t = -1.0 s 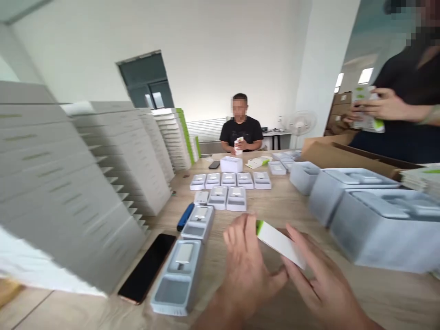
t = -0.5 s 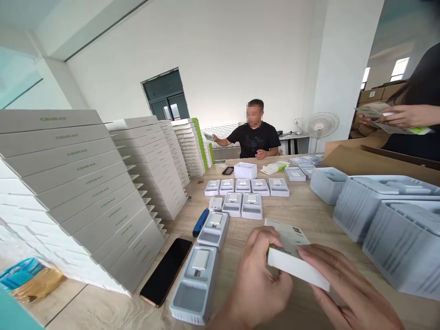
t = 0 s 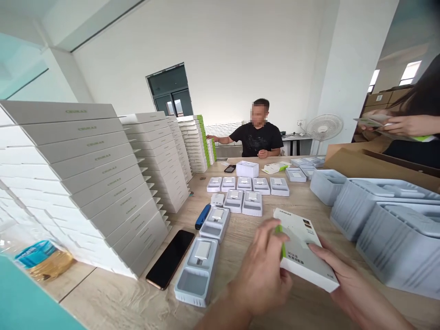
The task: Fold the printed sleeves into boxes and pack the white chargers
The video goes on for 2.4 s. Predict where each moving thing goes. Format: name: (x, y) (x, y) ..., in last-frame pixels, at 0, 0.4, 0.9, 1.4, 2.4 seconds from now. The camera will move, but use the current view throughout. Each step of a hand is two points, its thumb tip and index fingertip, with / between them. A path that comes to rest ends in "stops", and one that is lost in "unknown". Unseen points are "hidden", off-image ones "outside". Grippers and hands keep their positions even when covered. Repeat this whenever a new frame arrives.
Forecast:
white and green charger box: (304, 247) (218, 195) (181, 203) (180, 200) hidden
left hand: (276, 275)/(289, 244) (289, 299)/(283, 272) unknown
right hand: (309, 241)/(299, 226) (223, 191)/(231, 178) (179, 213)/(187, 205) (210, 201)/(214, 189) outside

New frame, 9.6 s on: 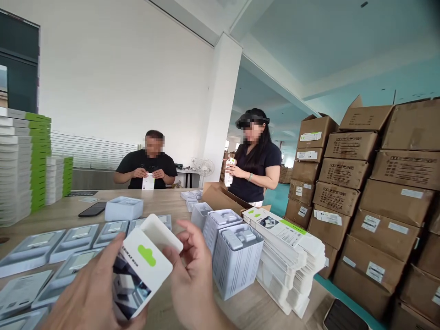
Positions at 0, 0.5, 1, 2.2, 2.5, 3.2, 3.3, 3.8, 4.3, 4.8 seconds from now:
white and green printed box sleeve: (140, 270) (125, 304) (134, 261) (140, 266) (140, 283) outside outside outside outside outside
small white leaflet: hidden hidden hidden hidden hidden hidden outside outside outside (68, 262)
right hand: (167, 246)/(172, 224) (155, 266)/(147, 249) (170, 247)/(162, 244) (161, 261)/(152, 254) (162, 258)/(166, 222) (167, 250)/(170, 258) (147, 253)/(150, 256) outside/(3, 301) outside/(11, 309) (97, 231)/(106, 241)

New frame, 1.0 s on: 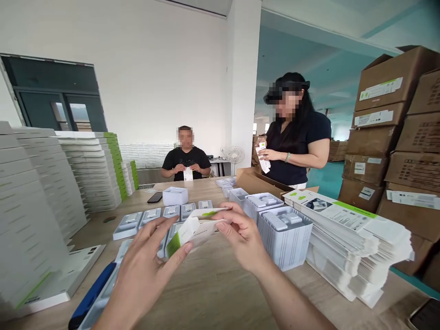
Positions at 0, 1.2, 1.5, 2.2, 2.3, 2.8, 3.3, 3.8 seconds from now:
white and green printed box sleeve: (192, 233) (197, 237) (199, 250) (196, 315) (196, 319) (182, 322) (184, 314) (184, 312)
small white leaflet: hidden hidden hidden hidden (107, 261) (115, 258) (118, 258) (151, 231)
left hand: (187, 244)/(180, 219) (186, 237)/(191, 228) (178, 227)/(186, 226) (189, 302)/(196, 292) (192, 321)/(203, 303) (185, 324)/(193, 299) (188, 309)/(197, 289) (176, 313)/(194, 292)
right hand: (218, 223)/(211, 221) (212, 234)/(204, 229) (213, 232)/(210, 204) (215, 227)/(218, 234) (200, 228)/(202, 231) (119, 258)/(124, 252) (122, 259)/(128, 256) (162, 211)/(169, 218)

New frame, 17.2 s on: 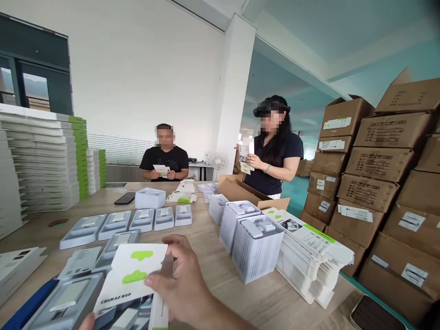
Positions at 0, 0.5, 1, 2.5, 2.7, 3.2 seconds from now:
white and green printed box sleeve: (132, 291) (127, 286) (114, 308) (156, 266) (156, 268) (150, 278)
right hand: (143, 286)/(152, 265) (145, 314)/(154, 298) (144, 292)/(153, 252) (192, 239)/(192, 228) (191, 249)/(195, 240) (181, 256)/(176, 254)

